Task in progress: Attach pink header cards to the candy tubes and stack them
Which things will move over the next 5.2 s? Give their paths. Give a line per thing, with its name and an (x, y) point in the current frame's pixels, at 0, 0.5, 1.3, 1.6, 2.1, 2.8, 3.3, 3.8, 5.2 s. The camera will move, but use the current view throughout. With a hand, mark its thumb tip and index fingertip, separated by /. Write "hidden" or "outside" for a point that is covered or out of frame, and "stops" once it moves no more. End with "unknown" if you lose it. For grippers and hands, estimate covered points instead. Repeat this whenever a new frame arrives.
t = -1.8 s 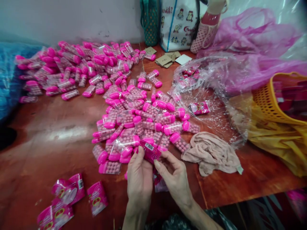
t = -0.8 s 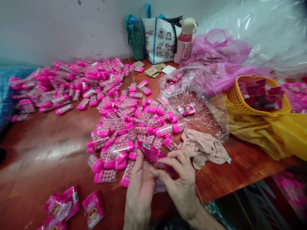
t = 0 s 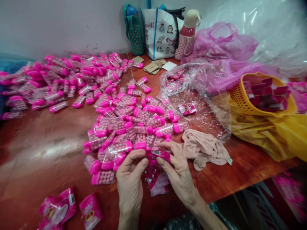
pink printed label sleeve: (158, 155) (153, 155) (150, 156) (142, 158) (145, 159) (145, 161) (145, 162) (149, 164) (100, 162)
left hand: (147, 158)/(142, 154) (148, 159)/(141, 152) (143, 158)/(143, 164) (134, 158)/(134, 161) (137, 155)/(138, 157) (138, 157)/(139, 159) (143, 155)/(145, 152) (147, 161)/(148, 158) (99, 158)/(106, 158)
right hand: (159, 159)/(152, 153) (156, 161)/(146, 151) (166, 153)/(154, 149) (163, 157)/(154, 147) (155, 163)/(151, 155) (155, 164)/(151, 153) (156, 164)/(154, 159) (163, 162)/(150, 155) (181, 160)/(181, 163)

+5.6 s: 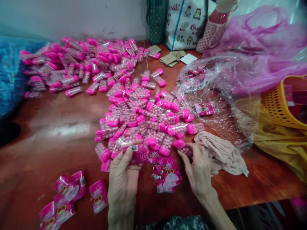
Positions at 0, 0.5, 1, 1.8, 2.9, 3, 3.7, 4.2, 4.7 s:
pink printed label sleeve: (137, 153) (154, 155) (157, 156) (160, 155) (159, 145) (160, 146) (159, 143) (159, 143) (163, 141)
pink-capped candy tube: (184, 148) (182, 160) (179, 162) (179, 159) (175, 162) (175, 163) (173, 157) (172, 158) (174, 157)
left hand: (131, 147)/(127, 145) (150, 150)/(148, 147) (150, 147)/(152, 146) (145, 143)/(153, 147) (166, 151)/(165, 150) (167, 151)/(165, 150) (167, 150)/(171, 147) (168, 151)/(171, 147) (166, 154)/(168, 151)
right hand: (182, 152)/(184, 147) (177, 166)/(182, 154) (173, 168)/(174, 155) (176, 166)/(172, 151) (169, 168)/(168, 168) (169, 169)/(168, 171) (167, 165)/(166, 169) (165, 163)/(164, 166) (169, 161)/(169, 166)

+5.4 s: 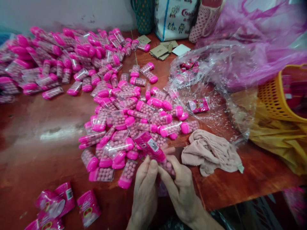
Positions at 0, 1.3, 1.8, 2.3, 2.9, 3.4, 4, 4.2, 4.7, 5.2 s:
pink printed label sleeve: (150, 147) (138, 149) (139, 151) (139, 152) (138, 157) (138, 167) (166, 188) (168, 194) (171, 198) (142, 169)
pink-capped candy tube: (164, 163) (155, 162) (158, 164) (158, 166) (157, 178) (152, 188) (157, 212) (160, 220) (163, 224) (149, 193)
left hand: (154, 160)/(159, 151) (143, 151)/(156, 149) (140, 155)/(151, 144) (143, 158)/(151, 153) (147, 174)/(158, 169) (148, 194)/(155, 178) (169, 218)/(171, 220) (170, 229)/outside outside (137, 197)/(143, 196)
right hand: (160, 167)/(157, 163) (163, 172)/(157, 166) (166, 170)/(158, 166) (162, 174)/(155, 168) (159, 190)/(155, 193) (154, 205)/(148, 203) (158, 202)/(158, 205) (159, 214)/(158, 215) (166, 214)/(162, 213) (152, 215)/(146, 205)

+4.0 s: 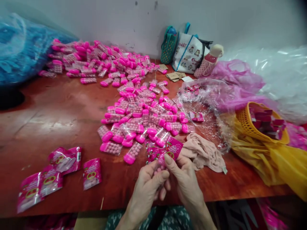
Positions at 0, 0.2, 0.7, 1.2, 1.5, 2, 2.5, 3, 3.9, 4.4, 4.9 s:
pink printed label sleeve: (170, 151) (171, 155) (174, 155) (151, 142) (159, 148) (154, 151) (156, 157) (153, 161) (111, 167) (81, 171) (81, 171)
pink-capped candy tube: (161, 168) (163, 172) (166, 174) (153, 161) (161, 162) (157, 167) (159, 166) (154, 166) (111, 170) (80, 173) (80, 173)
left hand: (170, 170)/(170, 176) (171, 173)/(169, 187) (171, 174)/(172, 187) (149, 153)/(151, 158) (163, 158)/(163, 163) (161, 154)/(166, 155) (163, 161)/(166, 160) (152, 155)/(149, 147) unknown
right hand: (165, 157)/(163, 163) (164, 164)/(163, 168) (170, 164)/(164, 170) (157, 169)/(150, 169) (163, 176)/(163, 163) (161, 171)/(155, 179) (164, 167)/(158, 181) (160, 169)/(152, 180) (190, 150)/(189, 147) (169, 144)/(168, 143) (170, 147)/(170, 149)

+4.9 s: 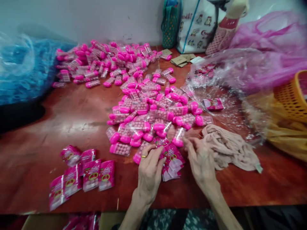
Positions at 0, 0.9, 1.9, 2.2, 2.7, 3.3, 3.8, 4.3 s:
pink printed label sleeve: (170, 161) (167, 152) (167, 164) (167, 159) (166, 159) (169, 160) (165, 157) (149, 155)
pink-capped candy tube: (179, 137) (179, 137) (179, 137) (179, 137) (179, 137) (179, 137) (179, 137) (185, 140)
left hand: (162, 158)/(166, 147) (165, 163)/(165, 153) (166, 154)/(161, 158) (161, 157)/(155, 152) (158, 158)/(161, 163) (159, 156)/(157, 166) (164, 160)/(164, 162) (143, 150)/(140, 149)
right hand: (183, 145)/(184, 146) (187, 151)/(184, 155) (167, 168)/(166, 168) (171, 161)/(164, 166) (170, 161)/(168, 168) (165, 164)/(168, 156) (173, 158)/(166, 159) (183, 144)/(184, 135)

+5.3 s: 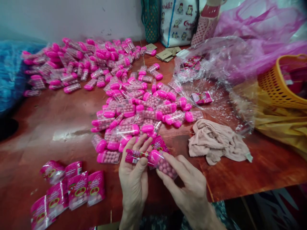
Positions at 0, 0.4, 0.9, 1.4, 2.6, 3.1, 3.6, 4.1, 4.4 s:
pink printed label sleeve: (138, 157) (140, 153) (140, 152) (139, 150) (153, 151) (154, 151) (158, 158) (154, 163) (154, 167)
pink-capped candy tube: (163, 164) (164, 162) (162, 162) (163, 162) (182, 140) stops
left hand: (146, 154)/(135, 138) (150, 155)/(146, 152) (151, 154)/(147, 148) (153, 156)/(146, 151) (156, 153)/(154, 149) (158, 155)/(161, 153) (148, 154)/(149, 149) (154, 160)/(152, 155) (152, 163)/(153, 159)
right hand: (163, 170)/(162, 154) (167, 170)/(165, 155) (165, 173)/(163, 158) (165, 171)/(163, 155) (169, 161)/(162, 155) (168, 161)/(165, 152) (172, 156)/(171, 162) (166, 162)/(167, 148) (165, 164)/(164, 160)

